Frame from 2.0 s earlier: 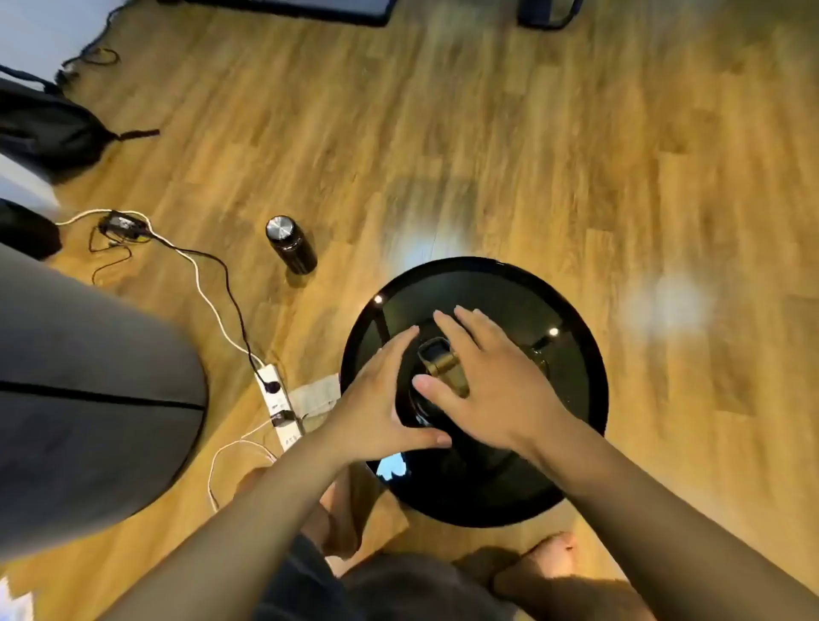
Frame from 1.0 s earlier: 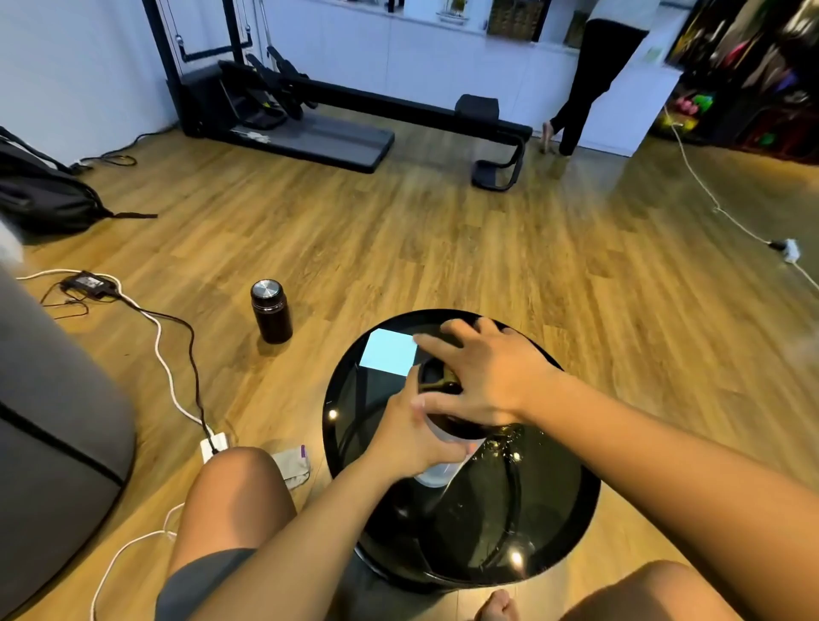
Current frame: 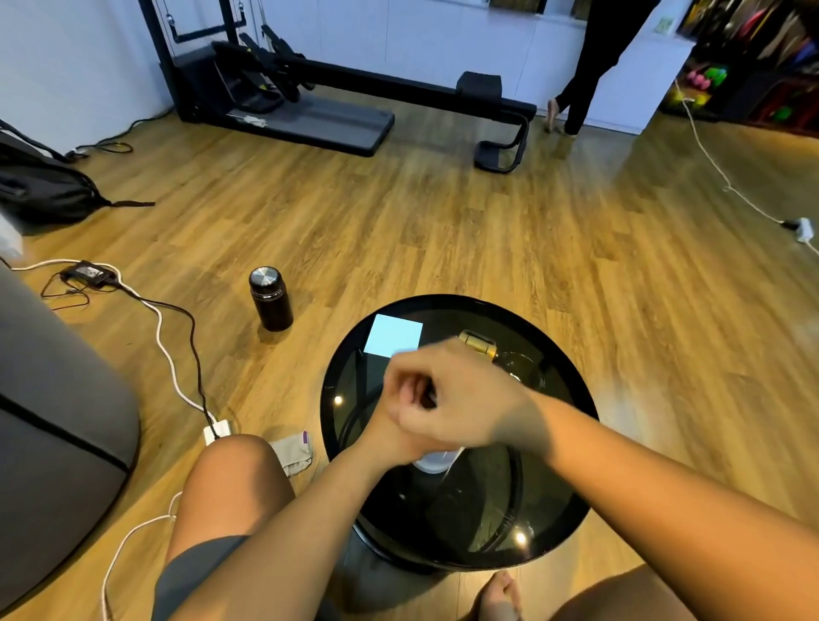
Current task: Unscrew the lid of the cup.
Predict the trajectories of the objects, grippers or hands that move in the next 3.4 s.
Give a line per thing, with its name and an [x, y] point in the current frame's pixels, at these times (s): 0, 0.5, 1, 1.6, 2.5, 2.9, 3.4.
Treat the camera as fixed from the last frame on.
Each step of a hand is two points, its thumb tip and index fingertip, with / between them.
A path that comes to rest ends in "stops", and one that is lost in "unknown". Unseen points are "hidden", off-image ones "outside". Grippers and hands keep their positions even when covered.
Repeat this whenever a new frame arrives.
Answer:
left hand: [443, 439]/[428, 378] [464, 434]/[445, 373] [476, 438]/[434, 366] [474, 431]/[441, 362] [472, 434]/[445, 372] [468, 434]/[442, 374] [464, 430]/[449, 376]
right hand: [394, 411]/[395, 401] [399, 375]/[397, 368] [380, 367]/[385, 357] [418, 328]/[435, 319] [381, 358]/[396, 364] [381, 386]/[400, 382] [373, 393]/[398, 399]

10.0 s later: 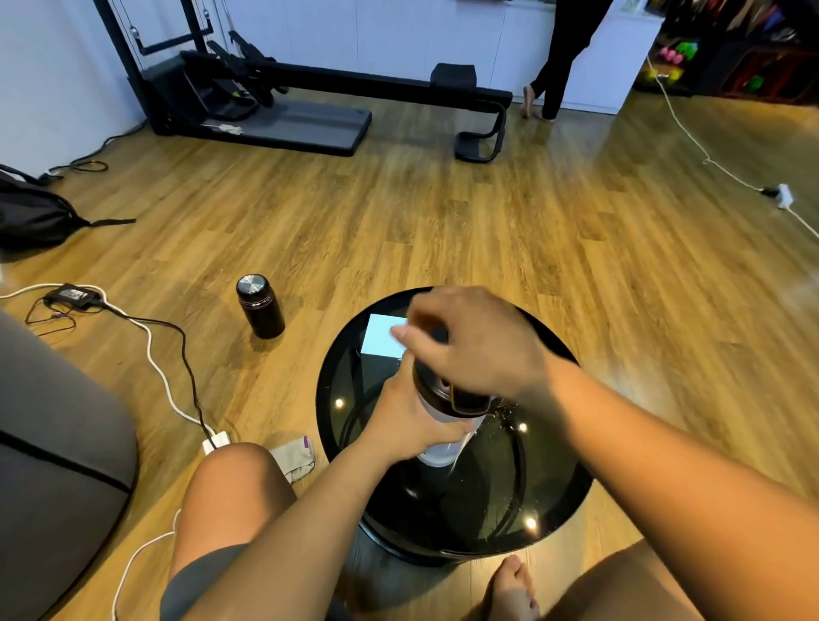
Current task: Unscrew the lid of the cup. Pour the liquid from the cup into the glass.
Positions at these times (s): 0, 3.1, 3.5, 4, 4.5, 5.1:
translucent plastic shaker cup: [444, 428] [446, 426] [446, 427] [446, 427] [457, 399] [470, 362]
black lid with gold flip cap: [457, 373] [460, 370] [459, 371] [458, 367] [563, 344] [562, 448]
left hand: [466, 428]/[434, 357] [473, 428]/[441, 360] [475, 427]/[443, 360] [469, 425]/[439, 352] [480, 430]/[441, 350] [489, 393]/[495, 318]
right hand: [388, 332]/[412, 341] [421, 322]/[450, 320] [409, 321]/[434, 326] [406, 389]/[403, 326] [574, 335]/[561, 316] [595, 430]/[558, 426]

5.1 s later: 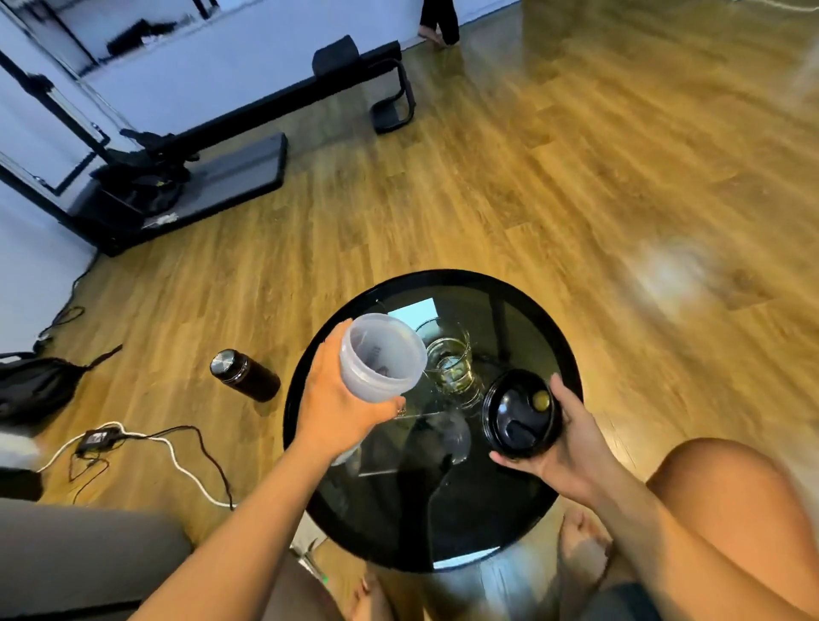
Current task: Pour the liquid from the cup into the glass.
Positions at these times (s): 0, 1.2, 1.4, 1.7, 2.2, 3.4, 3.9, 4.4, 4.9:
translucent plastic shaker cup: [366, 382] [341, 359] [342, 359] [341, 357] [338, 355] [337, 350] [337, 347] stops
left hand: [404, 402]/[373, 324] [387, 387]/[378, 302] [388, 386]/[379, 301] [387, 384]/[379, 300] [385, 383]/[378, 298] [383, 379]/[381, 294] stops

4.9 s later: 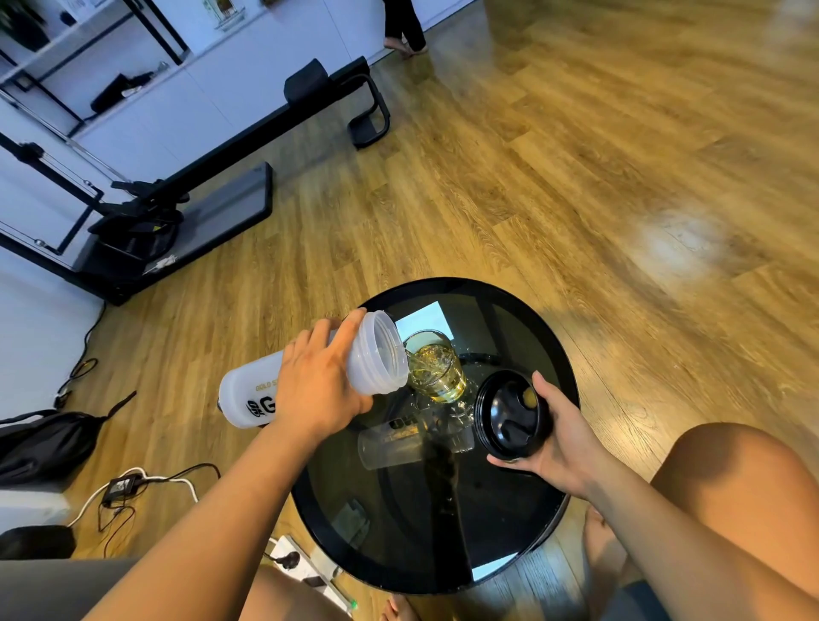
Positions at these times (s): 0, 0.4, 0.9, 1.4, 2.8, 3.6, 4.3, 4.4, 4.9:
translucent plastic shaker cup: [315, 373] [314, 370] [312, 366] [306, 348] [308, 297] [317, 319] [308, 320] [312, 328] [341, 331]
left hand: [366, 400]/[359, 313] [365, 397]/[358, 311] [365, 394]/[358, 307] [361, 383]/[364, 301] [361, 342]/[395, 279] [362, 366]/[400, 300] [364, 362]/[381, 289] [366, 367]/[383, 293] [375, 362]/[328, 293]

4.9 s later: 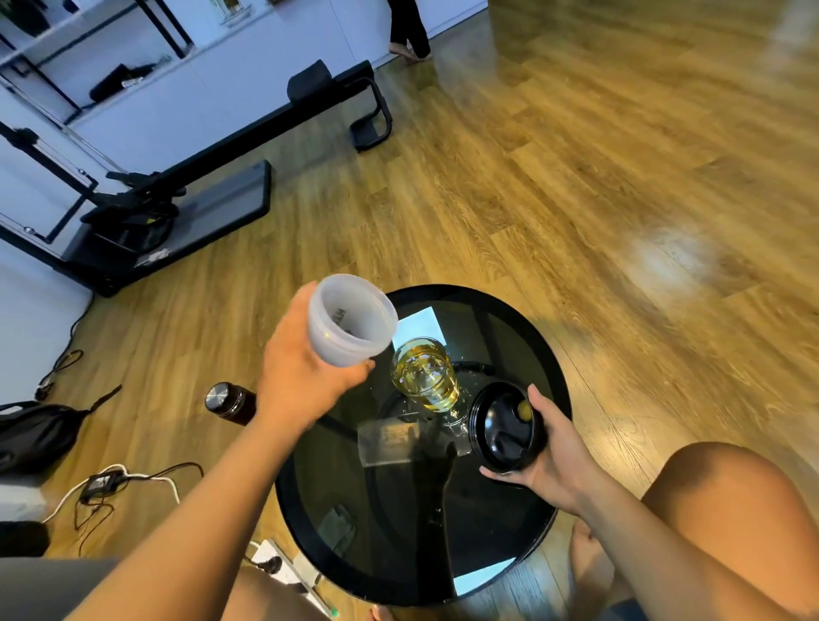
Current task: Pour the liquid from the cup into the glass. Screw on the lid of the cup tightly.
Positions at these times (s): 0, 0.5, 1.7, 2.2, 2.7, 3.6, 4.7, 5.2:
translucent plastic shaker cup: [337, 335] [340, 450] hidden [350, 501] [353, 503] [352, 495] stops
black lid with gold flip cap: [507, 426] [510, 449] [292, 450] [292, 460] [296, 468] [307, 454] [319, 445] [313, 445]
left hand: [370, 368]/[326, 296] [372, 461]/[299, 411] [371, 475]/[304, 421] [376, 488]/[309, 419] [384, 490]/[309, 427] [367, 477]/[319, 429] [373, 476]/[320, 429] [375, 487]/[337, 436]
right hand: [522, 394]/[492, 404] [513, 417]/[497, 417] [263, 497]/[274, 423] [258, 516]/[267, 436] [221, 498]/[286, 446] [249, 470]/[282, 413] [255, 461]/[285, 407] [231, 462]/[281, 418]

